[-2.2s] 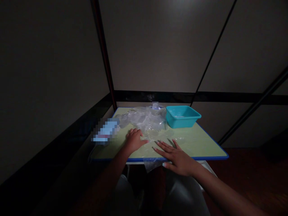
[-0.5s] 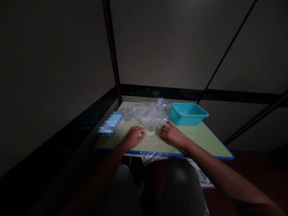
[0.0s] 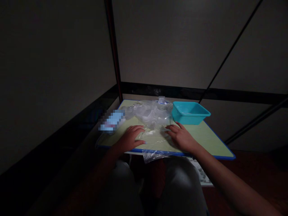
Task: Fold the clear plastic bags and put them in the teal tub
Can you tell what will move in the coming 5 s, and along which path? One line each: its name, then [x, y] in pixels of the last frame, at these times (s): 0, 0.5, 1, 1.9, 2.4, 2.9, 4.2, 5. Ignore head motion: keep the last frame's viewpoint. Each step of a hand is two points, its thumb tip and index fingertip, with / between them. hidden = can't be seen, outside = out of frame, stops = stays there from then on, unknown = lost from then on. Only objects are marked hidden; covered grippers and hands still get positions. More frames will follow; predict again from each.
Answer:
clear plastic bag: [156, 141] [160, 139] [172, 139] [169, 138] [167, 141] [162, 140] [168, 139] [168, 138]
left hand: [145, 143]/[147, 133] [149, 150]/[152, 136] [162, 141]/[167, 130] [163, 151]/[166, 138] [157, 147]/[161, 139] [151, 148]/[156, 139] unknown
right hand: [170, 138]/[164, 133] [173, 146]/[169, 135] [174, 165]/[168, 140] [173, 152]/[165, 141] [177, 143]/[176, 146] [172, 140]/[176, 143] [192, 131]/[193, 133] [178, 151]/[176, 138]

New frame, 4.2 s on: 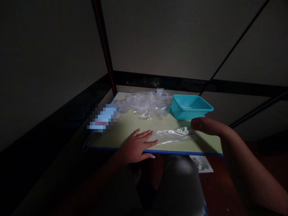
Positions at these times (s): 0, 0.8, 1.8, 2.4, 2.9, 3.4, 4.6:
clear plastic bag: [166, 136] [167, 136] [166, 135] [162, 135] [165, 136] [157, 136] [153, 139]
right hand: [193, 128]/[193, 129] [178, 150]/[176, 136] [188, 143]/[188, 133] [169, 140]/[167, 129] [184, 133]/[183, 125] [158, 147]/[162, 129] [151, 156]/[155, 134]

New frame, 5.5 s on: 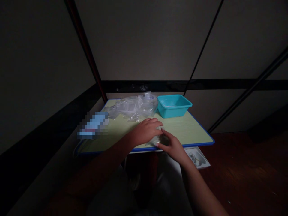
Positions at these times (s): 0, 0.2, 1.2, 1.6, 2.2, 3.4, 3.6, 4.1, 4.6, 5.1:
clear plastic bag: [156, 139] [156, 138] [158, 134] [162, 131] [162, 132] [166, 133] [165, 136] [156, 135] [153, 137] [152, 138]
left hand: [160, 134]/[163, 133] [158, 134]/[165, 128] [161, 146]/[159, 129] [159, 141]/[161, 128] [158, 141]/[163, 129] [163, 147]/[169, 140] [160, 145]/[165, 138] [148, 153]/[153, 139] [147, 155]/[154, 145] [147, 154]/[152, 143]
right hand: [156, 143]/[159, 130] [159, 138]/[160, 128] [164, 129]/[164, 126] [167, 127]/[167, 124] [168, 128]/[167, 127] [173, 132]/[171, 125] [168, 143]/[166, 132] [157, 147]/[154, 135] [156, 139]/[157, 128] [154, 146]/[154, 131]

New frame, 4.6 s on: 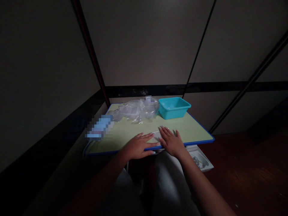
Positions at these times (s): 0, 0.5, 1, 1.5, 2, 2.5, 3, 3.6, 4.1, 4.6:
clear plastic bag: [157, 136] [156, 137] [151, 142] [147, 135] [140, 137] [140, 136] [153, 133] [151, 139] stops
left hand: [153, 153]/[158, 144] [152, 153]/[157, 143] [146, 150]/[152, 144] [139, 129]/[139, 134] [135, 134]/[134, 128] [136, 136]/[136, 126] [149, 132]/[152, 124] [151, 133]/[152, 126] [150, 137]/[151, 128] [151, 144]/[153, 131]
right hand: [160, 138]/[160, 129] [158, 145]/[158, 131] [151, 151]/[147, 142] [153, 131]/[156, 134] [139, 147]/[143, 130] [136, 149]/[143, 131] [138, 150]/[140, 133] [146, 155]/[153, 134] [147, 155]/[153, 139] [153, 144]/[157, 127]

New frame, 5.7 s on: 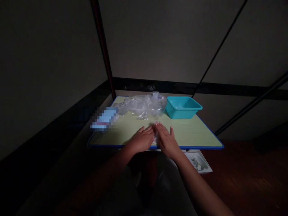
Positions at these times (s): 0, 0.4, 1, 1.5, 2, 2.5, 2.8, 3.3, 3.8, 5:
clear plastic bag: [155, 137] [155, 136] [159, 138] [155, 136] [155, 136] [156, 136] [155, 136] [164, 120] [187, 98] [174, 119]
teal plastic tub: [183, 107] [183, 107] [183, 107] [183, 107] [183, 107] [183, 107] [183, 107] [183, 107] [182, 108] [181, 120]
left hand: [154, 138]/[158, 130] [152, 138]/[157, 129] [155, 141]/[162, 133] [155, 130]/[158, 123] [155, 132]/[159, 119] [149, 121]/[149, 120] [150, 122]/[151, 121] [166, 120]/[166, 121] [179, 104]/[179, 102] [168, 125]/[172, 119]
right hand: [160, 138]/[156, 125] [155, 152]/[154, 136] [156, 159]/[153, 141] [154, 150]/[153, 132] [145, 144]/[145, 130] [153, 133]/[152, 125] [151, 138]/[153, 131] [162, 119]/[165, 118] [189, 96]/[189, 98] [181, 115]/[179, 118]

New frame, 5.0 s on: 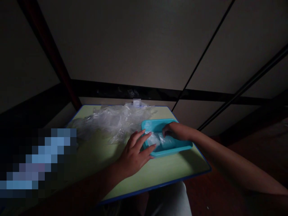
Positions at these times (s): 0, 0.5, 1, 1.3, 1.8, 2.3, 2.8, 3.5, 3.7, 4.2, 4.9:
clear plastic bag: [158, 139] [156, 139] [156, 141] [158, 140] [157, 143] [151, 143] [148, 141] [170, 141] stops
teal plastic tub: [166, 138] [166, 138] [166, 138] [166, 138] [166, 138] [166, 139] [166, 139] [167, 139] [172, 135] [175, 120] [177, 128]
clear plastic bag: hidden hidden hidden hidden hidden hidden hidden hidden [131, 126] [130, 125] [126, 146]
left hand: [152, 156]/[156, 146] [153, 157]/[157, 147] [153, 158]/[156, 148] [154, 159]/[156, 148] [153, 159]/[151, 140] [153, 158]/[150, 139] [153, 159]/[151, 140] [148, 151]/[144, 131] [133, 137]/[130, 131] [123, 136]/[122, 136] [127, 135]/[128, 133]
right hand: [167, 134]/[165, 138] [167, 136]/[162, 136] [162, 133]/[164, 135] [167, 132]/[167, 134] [166, 139]/[163, 141] [163, 149]/[154, 152] [159, 148]/[152, 150] [161, 158]/[161, 155] [170, 148]/[170, 148] [168, 126]/[168, 122] [131, 147]/[130, 137]

